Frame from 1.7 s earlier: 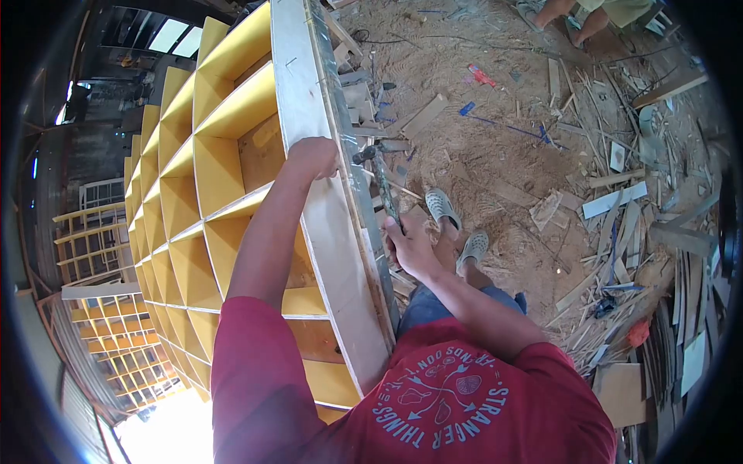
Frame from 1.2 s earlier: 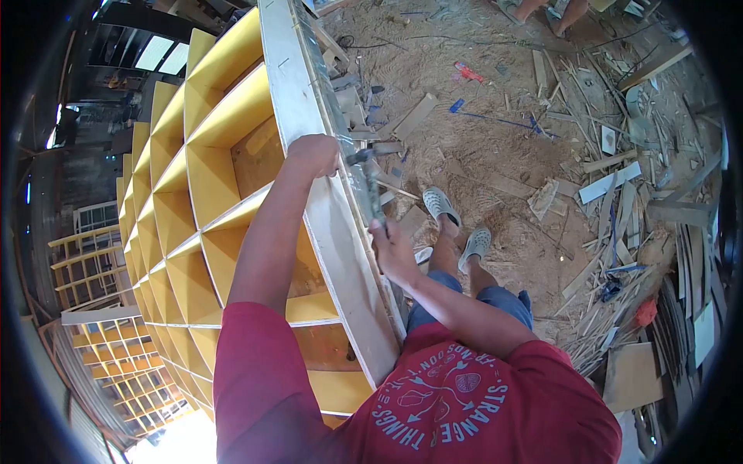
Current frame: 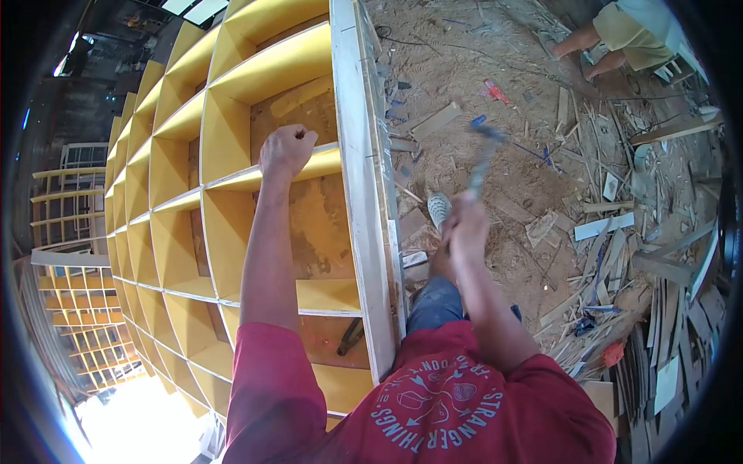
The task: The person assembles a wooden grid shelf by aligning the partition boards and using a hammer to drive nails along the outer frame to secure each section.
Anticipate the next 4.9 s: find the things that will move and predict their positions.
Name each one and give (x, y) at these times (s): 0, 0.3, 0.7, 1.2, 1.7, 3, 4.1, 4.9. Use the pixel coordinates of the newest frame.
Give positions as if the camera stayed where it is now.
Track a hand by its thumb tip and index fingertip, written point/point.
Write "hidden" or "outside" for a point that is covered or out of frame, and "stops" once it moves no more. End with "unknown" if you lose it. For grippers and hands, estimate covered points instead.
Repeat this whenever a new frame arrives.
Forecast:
claw hammer with worn green handle: (479, 169) (414, 184) (407, 189) (467, 175) (388, 196) (398, 16) (369, 1) (374, 31)
left hand: (308, 135)/(305, 140) (308, 136)/(305, 142) (307, 137)/(303, 144) (309, 136)/(305, 142) (309, 136)/(306, 140) (277, 76)/(275, 81) (308, 22)/(310, 33) (314, 19)/(310, 28)
right hand: (471, 194)/(454, 210) (415, 219)/(401, 227) (403, 223)/(398, 236) (451, 198)/(438, 208) (396, 219)/(392, 228) (407, 32)/(414, 40) (374, 12)/(378, 22) (371, 50)/(366, 67)

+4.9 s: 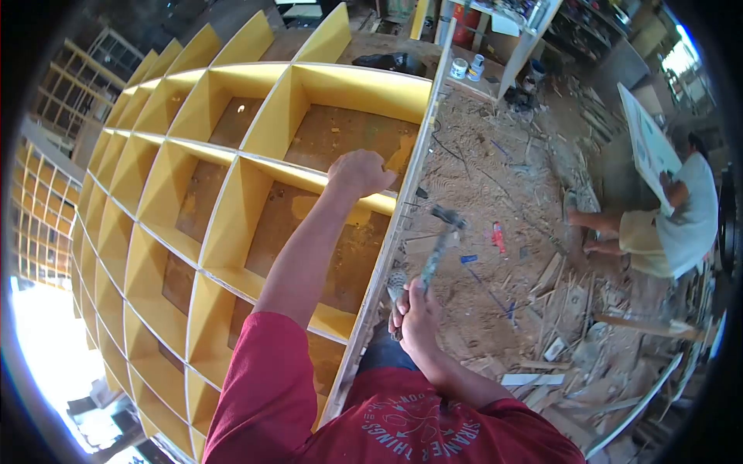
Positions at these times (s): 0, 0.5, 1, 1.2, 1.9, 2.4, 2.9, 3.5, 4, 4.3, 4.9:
claw hammer with worn green handle: (435, 253) (435, 255) (504, 278) (436, 254) (421, 253) (451, 263) (407, 246) (426, 246) (415, 255) (503, 301) (452, 246)
right hand: (421, 280)/(407, 289) (413, 282)/(405, 291) (485, 285)/(470, 288) (430, 284)/(416, 292) (403, 277)/(396, 293) (436, 280)/(420, 286) (400, 274)/(390, 280) (404, 276)/(391, 285) (401, 287)/(384, 293) (479, 294)/(464, 290) (431, 277)/(421, 282)

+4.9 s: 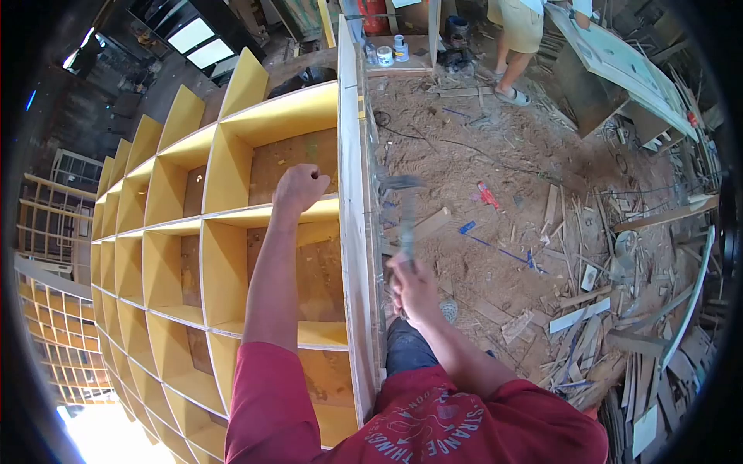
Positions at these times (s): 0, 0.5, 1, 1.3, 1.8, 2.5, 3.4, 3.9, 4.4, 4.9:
claw hammer with worn green handle: (406, 220) (374, 233) (440, 205) (418, 203) (408, 123) (389, 235) (430, 223) (466, 242) (381, 242) (395, 232)
left hand: (321, 177)/(314, 183) (321, 178)/(317, 181) (308, 215)/(302, 208) (295, 209)/(298, 208) (294, 209)/(297, 209) (308, 215)/(308, 206) stops
right hand: (396, 257)/(392, 266) (364, 274)/(367, 285) (439, 226)/(440, 238) (416, 221)/(418, 231) (413, 153)/(413, 165) (388, 261)/(384, 269) (416, 249)/(407, 258) (431, 249)/(420, 253) (377, 276)/(385, 278) (401, 254)/(395, 263)

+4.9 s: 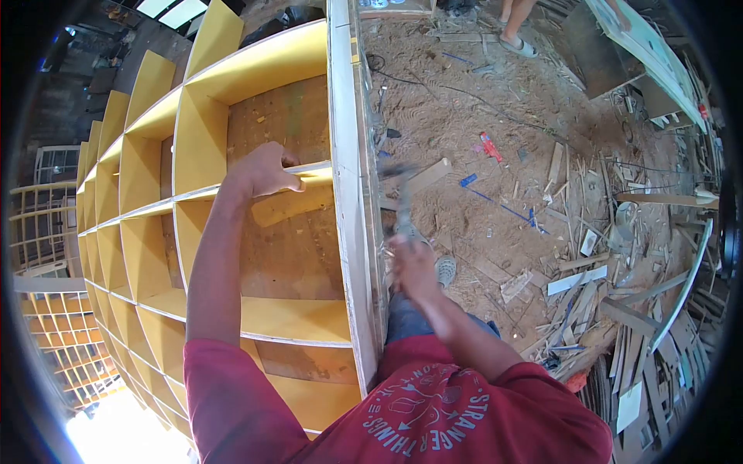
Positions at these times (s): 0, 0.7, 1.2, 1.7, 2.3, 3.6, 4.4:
claw hammer with worn green handle: (402, 205) (380, 216) (394, 203) (451, 112) (417, 33) (425, 20) (426, 22)
left hand: (294, 190)/(293, 175) (295, 189)/(294, 174) (293, 189)/(294, 173) (300, 177)/(301, 156) (295, 21)/(298, 29) (306, 21)/(301, 31) (308, 19)/(300, 30)
right hand: (409, 233)/(401, 242) (395, 237)/(390, 250) (391, 235)/(390, 251) (443, 133)/(437, 148) (421, 52)/(419, 66) (416, 46)/(404, 61) (413, 51)/(401, 62)

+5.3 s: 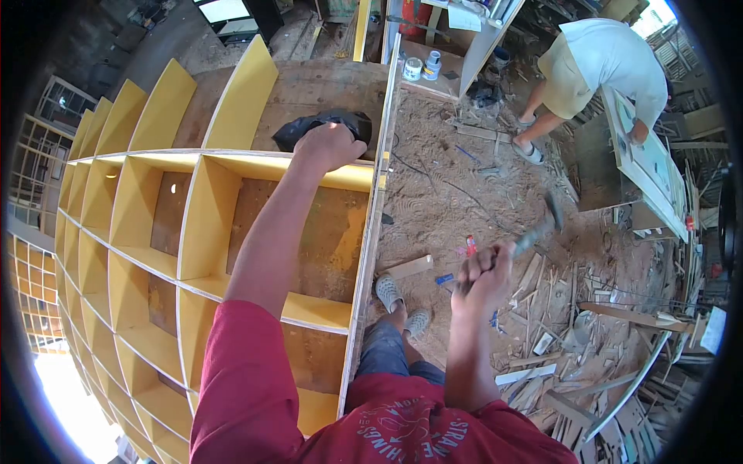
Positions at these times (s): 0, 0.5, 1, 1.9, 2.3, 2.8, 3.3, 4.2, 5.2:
claw hammer with worn green handle: (529, 238) (487, 245) (396, 220) (441, 214) (440, 211) (440, 208) (434, 200) (451, 222) (460, 239)
left hand: (355, 146)/(345, 149) (355, 144)/(345, 147) (353, 142)/(345, 145) (346, 140)/(339, 146) (350, 136)/(341, 144) (318, 170)/(314, 170) (319, 171)/(318, 168) (326, 176)/(329, 166) (327, 176)/(330, 166)
right hand: (491, 245)/(470, 253) (455, 250)/(437, 253) (401, 255)/(389, 268) (435, 227)/(431, 235) (415, 222)/(411, 230) (433, 223)/(430, 230) (430, 221)/(423, 231) (432, 246)/(421, 259) (439, 251)/(421, 253)

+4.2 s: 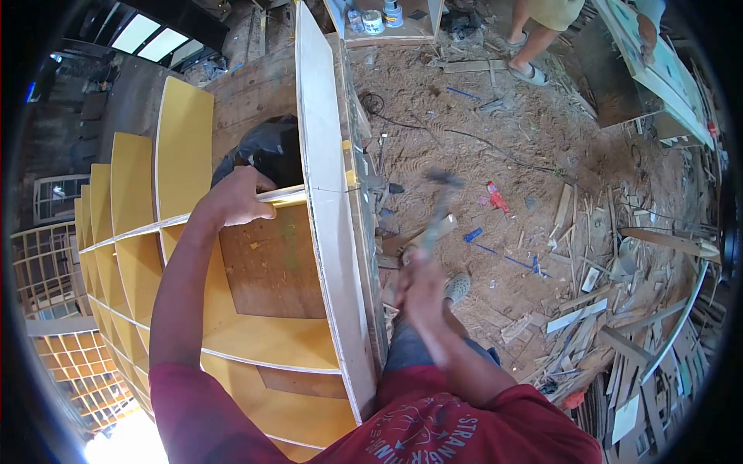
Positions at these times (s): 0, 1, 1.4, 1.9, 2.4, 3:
claw hammer with worn green handle: (437, 216) (457, 228) (454, 226) (371, 232) (402, 207) (365, 225)
right hand: (418, 254)/(408, 272) (433, 250)/(412, 257) (427, 247)/(411, 255) (395, 252)/(385, 266) (403, 248)/(396, 262) (368, 263)/(364, 278)

